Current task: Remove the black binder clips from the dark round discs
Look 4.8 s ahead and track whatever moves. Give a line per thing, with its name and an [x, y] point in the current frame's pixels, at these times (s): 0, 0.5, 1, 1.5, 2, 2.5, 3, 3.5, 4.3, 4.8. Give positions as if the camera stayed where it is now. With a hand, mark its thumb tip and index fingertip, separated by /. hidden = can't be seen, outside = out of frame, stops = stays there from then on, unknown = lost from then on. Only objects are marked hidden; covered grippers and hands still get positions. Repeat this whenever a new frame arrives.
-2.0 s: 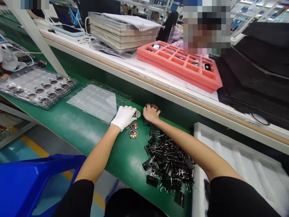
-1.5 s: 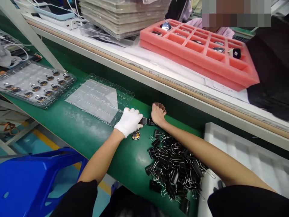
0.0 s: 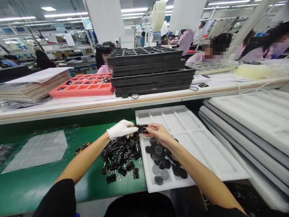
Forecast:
dark round disc with binder clip: [141, 129] [146, 112] [144, 112] stops
black binder clip: [145, 129] [149, 112] stops
dark round disc: hidden hidden [155, 134] [157, 135] [156, 133] [149, 129] [135, 137] [139, 135] [139, 136] [136, 141]
round watch part with orange circuit: [87, 145] [87, 145] [87, 145] [87, 145] [87, 147] [100, 143] [115, 139] [134, 134] [136, 134] hidden
left hand: [139, 129]/[132, 134] [145, 113]/[141, 115] [143, 115]/[140, 110] [141, 129]/[139, 123] [93, 147]/[85, 148] [96, 143]/[91, 139] [97, 139]/[97, 138] [133, 132]/[136, 129] [133, 136]/[135, 128] [114, 129]/[108, 137]
right hand: [146, 128]/[147, 127] [163, 121]/[161, 120] [152, 138]/[150, 133] [153, 137]/[151, 134] [154, 135]/[152, 132] [150, 125]/[144, 127] [133, 133]/[133, 136] [140, 135]/[138, 134] [137, 138]/[137, 137] [136, 140]/[134, 139]

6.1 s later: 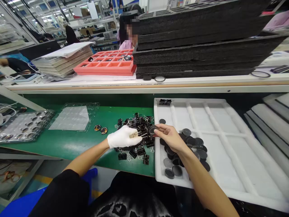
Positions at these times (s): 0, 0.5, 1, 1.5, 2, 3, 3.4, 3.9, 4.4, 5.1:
dark round disc: [153, 130] [154, 132] [160, 131] [138, 139] [143, 136] [150, 137] [147, 133] [159, 109] [162, 105] [164, 105]
black binder clip: [144, 134] [151, 134] [161, 135] [147, 144] [149, 143] [151, 141] [153, 134] [164, 109] hidden hidden
black binder clip: hidden hidden hidden [140, 135] [143, 131] [151, 132] [143, 131] [158, 109] [160, 105] hidden
left hand: [140, 138]/[131, 140] [132, 125]/[134, 129] [119, 119]/[116, 122] [135, 131]/[140, 126] [137, 117]/[138, 128] [147, 120]/[145, 131] [137, 125]/[142, 123] [119, 121]/[121, 113] [118, 121]/[121, 115] [100, 121]/[96, 112]
right hand: [153, 132]/[151, 129] [154, 132]/[153, 130] [161, 125]/[159, 129] [145, 144]/[142, 142] [144, 142]/[142, 138] [145, 140]/[144, 138] [147, 141]/[154, 117] [161, 111]/[161, 108] [164, 105]/[163, 103] [163, 124]/[162, 122]

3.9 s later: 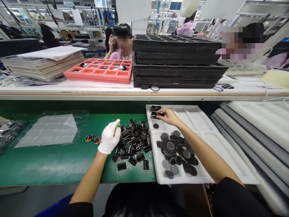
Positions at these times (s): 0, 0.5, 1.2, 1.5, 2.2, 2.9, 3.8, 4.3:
dark round disc: [156, 126] [156, 126] [157, 127] [159, 129] [154, 130] [146, 145] [151, 136] [150, 139]
round watch part with orange circuit: [98, 140] [98, 140] [98, 140] [98, 140] [124, 136] hidden hidden hidden
black binder clip: hidden hidden hidden hidden hidden hidden [128, 127] [146, 132]
left hand: [118, 128]/[120, 121] [116, 128]/[119, 123] [95, 130]/[90, 120] [94, 148]/[92, 132] [126, 140]/[124, 130] [148, 150]/[146, 136] [130, 128]/[127, 130] [140, 130]/[138, 134]
right hand: [155, 116]/[155, 114] [156, 112]/[155, 110] [158, 128]/[156, 127] [158, 129]/[157, 127] [154, 130]/[152, 126] [145, 146]/[142, 144] [152, 136]/[148, 134] [151, 140]/[148, 137]

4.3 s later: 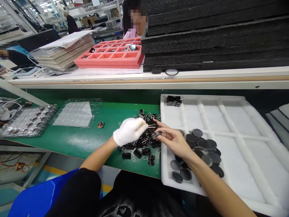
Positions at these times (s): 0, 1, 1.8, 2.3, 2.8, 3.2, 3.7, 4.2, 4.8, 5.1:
dark round disc: [156, 134] [162, 130] [133, 109] [129, 111] [127, 113] [128, 113] [126, 113] [125, 113] [121, 113] [121, 114]
black binder clip: [152, 127] [134, 118] [121, 115] [122, 115] [122, 115] [123, 115] [122, 115] [121, 114] [117, 114] [117, 114]
black binder clip: hidden hidden hidden hidden hidden hidden hidden [140, 108] [126, 115] [127, 115]
left hand: [145, 123]/[142, 127] [130, 120]/[120, 122] [117, 101]/[115, 104] [116, 102]/[115, 106] [115, 103]/[115, 106] [115, 103]/[115, 106] [114, 103]/[114, 106] [123, 117]/[120, 114] [118, 116]/[115, 113] [117, 117]/[115, 114]
right hand: [157, 136]/[154, 132] [162, 129]/[161, 124] [131, 115]/[128, 110] [129, 115]/[124, 111] [127, 116]/[123, 112] [126, 116]/[122, 113] [132, 110]/[129, 108] [140, 109]/[141, 109] [121, 109]/[129, 109] [120, 102]/[125, 102]

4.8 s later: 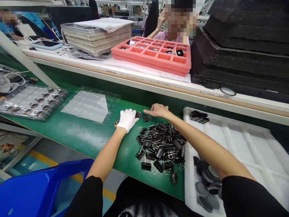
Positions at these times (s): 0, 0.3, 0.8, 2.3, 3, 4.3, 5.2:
dark round disc: [139, 115] [139, 115] [142, 118] [211, 120] [210, 121] [215, 125] [215, 125]
round watch part with orange circuit: [116, 124] [116, 124] [116, 124] [116, 124] [116, 124] [115, 125] [196, 128]
black binder clip: [136, 115] [136, 115] [139, 119] [197, 118] [196, 119] hidden hidden
black binder clip: [147, 118] [146, 119] [147, 119] [210, 120] [207, 121] hidden hidden
left hand: [138, 118]/[134, 114] [137, 119]/[134, 114] [140, 122]/[139, 117] [145, 108]/[147, 113] [145, 113]/[146, 113] [120, 127]/[114, 122] [202, 123]/[200, 124]
right hand: [144, 111]/[151, 113] [143, 103]/[145, 104] [148, 104]/[147, 105] [209, 121]/[208, 116] [208, 124]/[210, 119] unknown

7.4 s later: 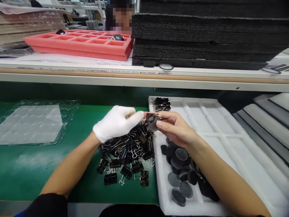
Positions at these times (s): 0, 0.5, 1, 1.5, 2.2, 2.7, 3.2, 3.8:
dark round disc: [154, 123] [159, 127] [159, 128] [158, 108] [150, 121] [150, 120] [156, 115] [114, 116]
black binder clip: [149, 116] [148, 121] [147, 121] [137, 109] [105, 118] [104, 119] [105, 119] [108, 119]
left hand: [141, 113]/[128, 121] [145, 127]/[133, 129] [145, 125]/[130, 127] [131, 109]/[125, 117] [105, 94]/[102, 101] [107, 100]/[106, 102] [106, 100]/[107, 103] [104, 104]/[106, 102]
right hand: [155, 122]/[152, 121] [162, 131]/[154, 123] [162, 129]/[156, 124] [160, 107]/[157, 107] [149, 120]/[148, 121] [147, 117]/[146, 121] [154, 112]/[151, 116] [111, 118]/[112, 115]

